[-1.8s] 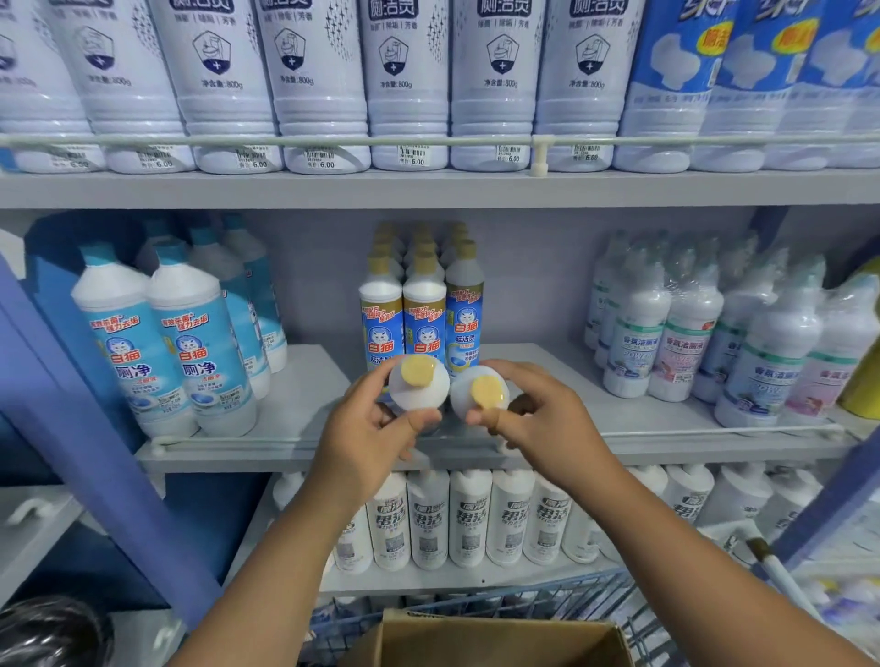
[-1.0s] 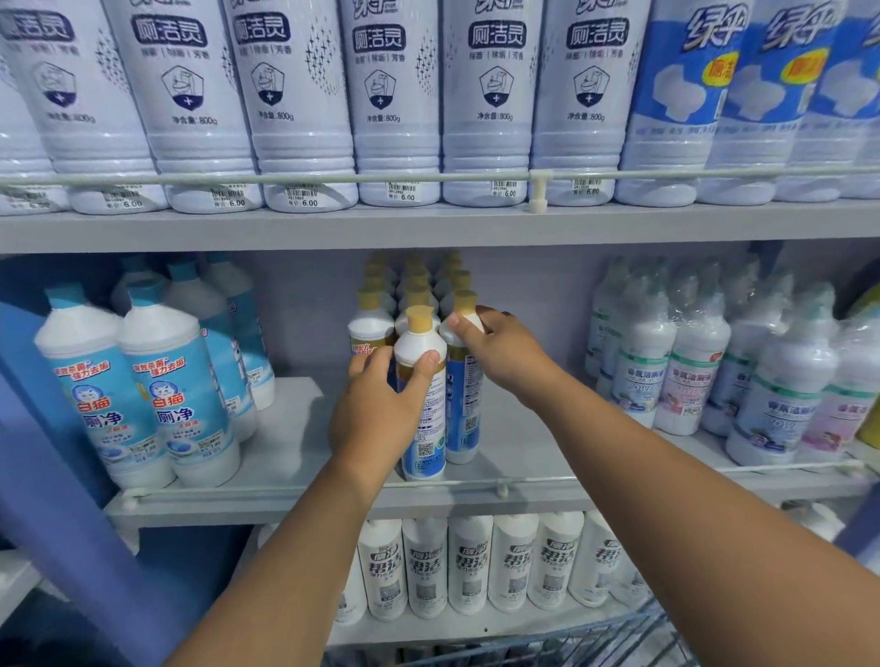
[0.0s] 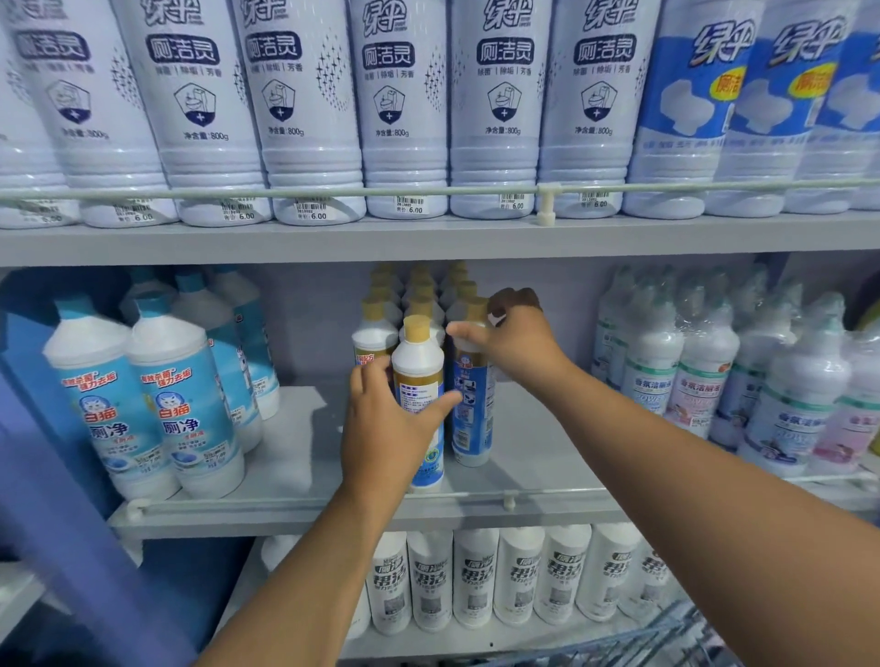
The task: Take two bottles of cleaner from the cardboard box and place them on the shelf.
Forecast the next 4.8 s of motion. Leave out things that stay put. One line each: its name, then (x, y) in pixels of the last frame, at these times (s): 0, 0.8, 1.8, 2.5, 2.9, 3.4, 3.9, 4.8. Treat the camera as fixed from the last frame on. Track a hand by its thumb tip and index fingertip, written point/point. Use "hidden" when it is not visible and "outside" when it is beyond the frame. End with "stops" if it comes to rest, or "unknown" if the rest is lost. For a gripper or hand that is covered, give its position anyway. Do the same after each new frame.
blue-label cleaner bottle with yellow cap: (419, 402) (422, 410) (421, 413) (430, 411) (431, 412) (444, 410) (473, 409) (472, 406)
blue-label cleaner bottle with yellow cap: (472, 389) (475, 394) (473, 387) (470, 386) (476, 428) (476, 428) hidden hidden
left hand: (458, 395)/(401, 367) (422, 330)/(420, 318) (413, 330)/(422, 316) (418, 330)/(423, 316) (403, 383)/(395, 357) (410, 440)/(392, 398) (413, 447)/(396, 408) (437, 504)/(415, 447)
right hand: (446, 324)/(482, 321) (460, 312)/(472, 302) (470, 306)/(476, 301) (467, 294)/(470, 296) (417, 358)/(418, 322) (426, 384)/(441, 343) (460, 379)/(470, 343) (496, 522)/(524, 463)

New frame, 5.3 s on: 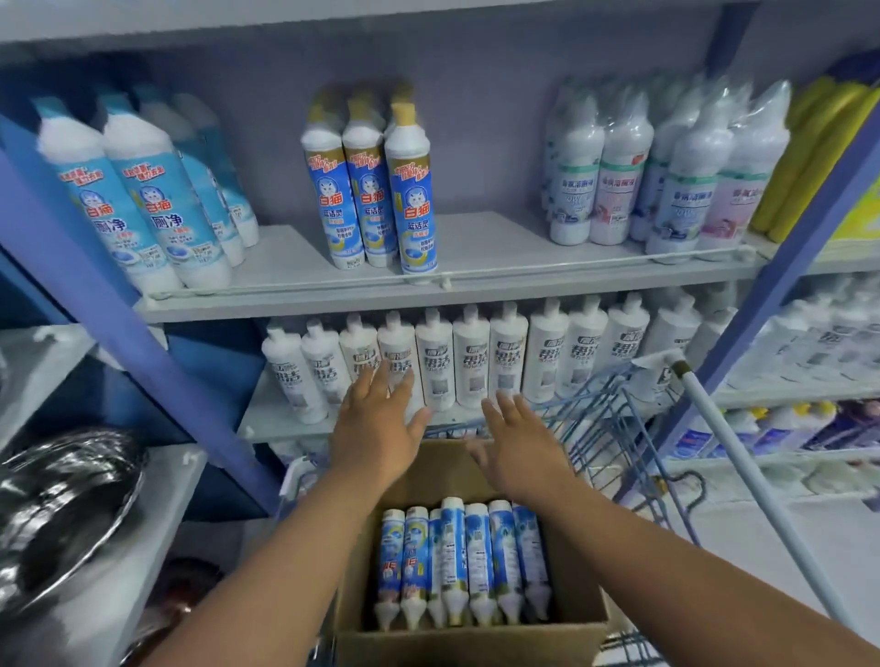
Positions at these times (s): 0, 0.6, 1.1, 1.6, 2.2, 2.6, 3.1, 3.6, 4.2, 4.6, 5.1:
blue-label cleaner bottle with yellow cap: (454, 557) (454, 557) (454, 557) (452, 544) (446, 546) (435, 522) (370, 453) (304, 315) (313, 277) (300, 250) (291, 217)
blue-label cleaner bottle with yellow cap: (480, 561) (480, 561) (480, 561) (478, 553) (472, 546) (464, 524) (413, 453) (364, 322) (358, 280) (349, 258) (351, 229)
left hand: (427, 404)/(408, 365) (450, 519)/(431, 489) (452, 558)/(430, 533) (461, 565)/(450, 572) (456, 543)/(443, 559) (443, 504)/(432, 529) (383, 431)/(387, 449) (306, 284)/(302, 283) (312, 247)/(319, 236) (283, 215)/(317, 228) (306, 237)/(298, 200)
right hand: (469, 438)/(487, 392) (488, 535)/(509, 501) (472, 567)/(491, 564) (473, 566)/(503, 597) (465, 546)/(470, 562) (457, 514)/(459, 540) (405, 442)/(406, 475) (363, 305)/(360, 337) (354, 255)/(349, 278) (339, 231)/(348, 224) (335, 254)/(343, 199)

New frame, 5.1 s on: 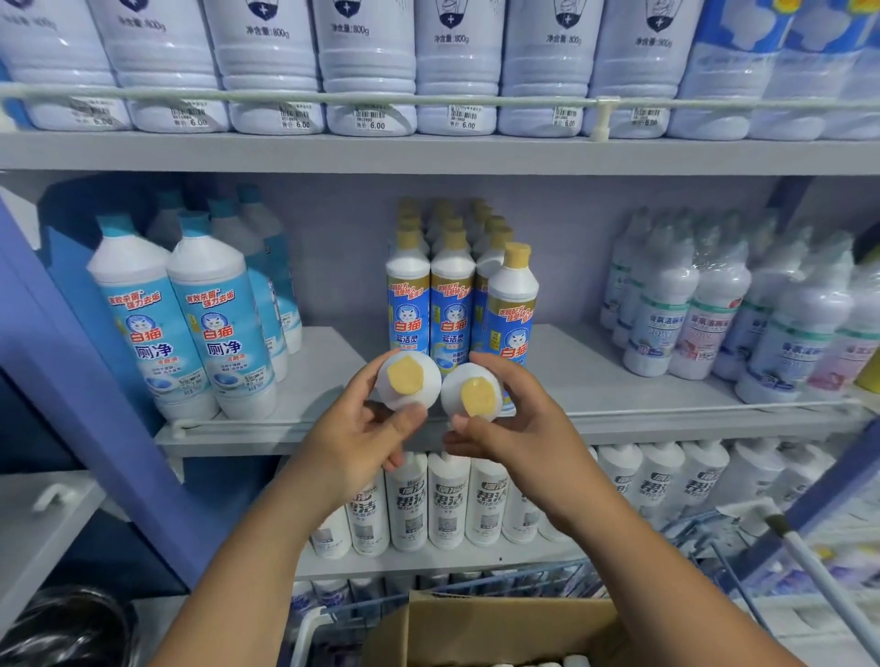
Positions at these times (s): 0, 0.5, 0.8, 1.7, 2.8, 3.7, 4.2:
blue-label cleaner bottle with yellow cap: (408, 382) (411, 343) (408, 334) (408, 334) (410, 333) stops
blue-label cleaner bottle with yellow cap: (472, 393) (458, 351) (455, 338) (454, 333) stops
left hand: (427, 409)/(407, 354) (421, 293)/(411, 290) (413, 270)/(404, 247) (412, 257)/(408, 254) (414, 262)/(412, 259) (493, 498)/(466, 449) outside/(523, 653)
right hand: (455, 426)/(468, 360) (445, 296)/(465, 286) (440, 275)/(467, 265) (443, 260)/(442, 245) (496, 325)/(512, 292) (567, 503)/(577, 452) outside/(621, 643)

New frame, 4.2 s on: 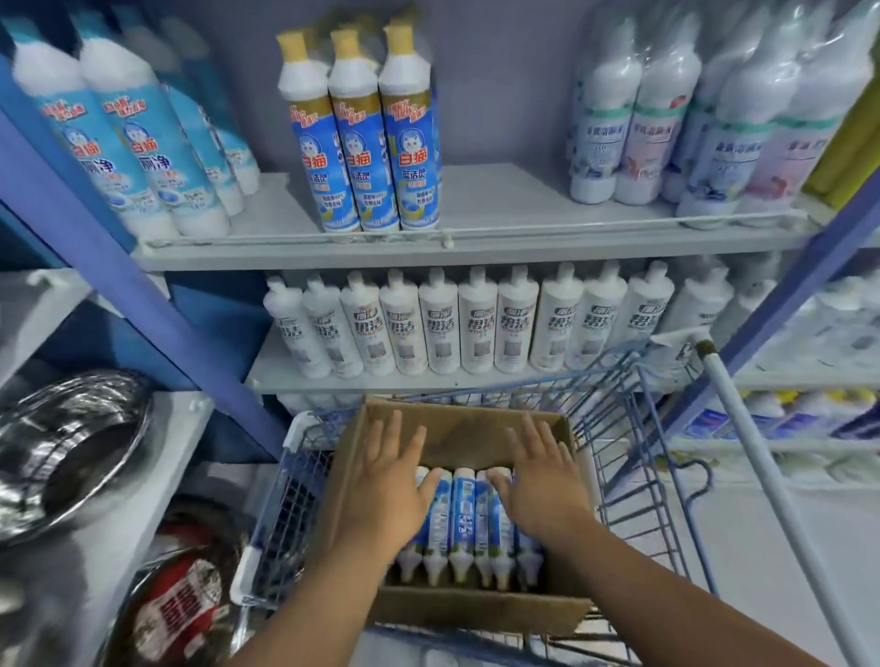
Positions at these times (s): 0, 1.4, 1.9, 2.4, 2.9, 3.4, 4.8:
blue-label cleaner bottle with yellow cap: (500, 534) (500, 534) (500, 513) (477, 511) (459, 497) (429, 463) (449, 214)
blue-label cleaner bottle with yellow cap: (528, 553) (528, 553) (546, 541) (530, 554) (519, 552) (506, 515) (530, 265)
left hand: (439, 461)/(420, 417) (495, 522)/(477, 497) (509, 535)/(495, 528) (484, 521)/(473, 521) (463, 495)/(452, 504) (438, 458)/(426, 473) (455, 186)/(451, 207)
right hand: (490, 464)/(511, 421) (514, 520)/(536, 511) (517, 522)/(529, 521) (492, 529)/(509, 532) (481, 502)/(492, 519) (465, 460)/(467, 485) (497, 200)/(485, 228)

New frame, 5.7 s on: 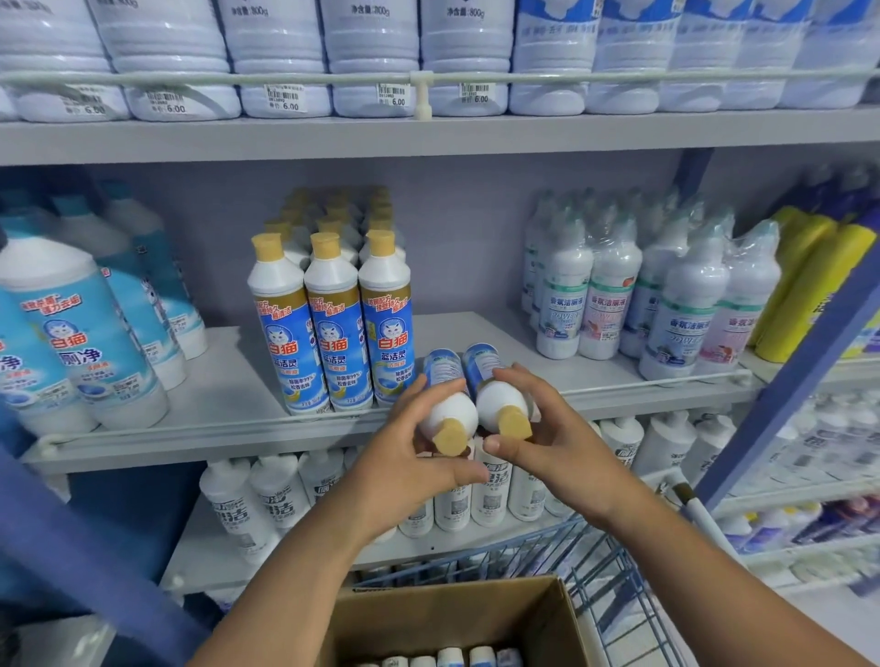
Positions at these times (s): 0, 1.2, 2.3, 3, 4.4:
blue-label cleaner bottle with yellow cap: (445, 402) (445, 322) (437, 320) (433, 320) (434, 331)
blue-label cleaner bottle with yellow cap: (496, 392) (492, 316) (482, 315) (478, 315) (477, 367)
left hand: (496, 475)/(472, 385) (490, 246)/(450, 232) (456, 254)/(442, 231) (455, 256)/(439, 234) (414, 655)/(383, 592)
right hand: (484, 447)/(493, 373) (486, 233)/(503, 246) (468, 297)/(490, 256) (458, 298)/(495, 260) (466, 639)/(479, 570)

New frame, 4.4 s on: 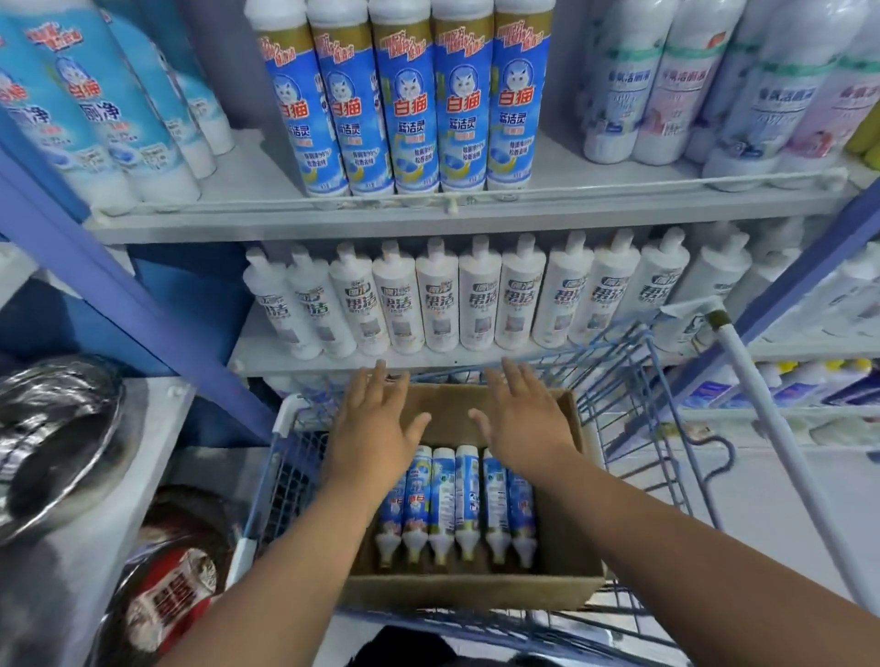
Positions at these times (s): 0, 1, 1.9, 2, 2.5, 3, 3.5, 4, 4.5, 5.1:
blue-label cleaner bottle with yellow cap: (390, 516) (390, 516) (390, 522) (391, 520) (402, 526) (436, 476) (460, 363) (457, 308) (463, 293) (479, 269)
blue-label cleaner bottle with yellow cap: (417, 502) (417, 502) (418, 491) (421, 490) (428, 489) (468, 458) (509, 390) (529, 302) (522, 277) (529, 252)
left hand: (426, 409)/(402, 365) (413, 486)/(387, 468) (404, 495)/(392, 512) (406, 493)/(395, 510) (414, 471)/(407, 504) (428, 442)/(418, 455) (454, 334)/(443, 333) (437, 254)/(440, 225) (447, 219)/(458, 212) (460, 156)/(484, 194)
right hand: (473, 406)/(492, 360) (449, 490)/(469, 474) (413, 503)/(409, 518) (414, 500)/(410, 518) (422, 470)/(428, 500) (451, 451)/(475, 443) (495, 376)/(495, 352) (530, 282)/(510, 249) (530, 251)/(509, 225) (540, 209)/(517, 199)

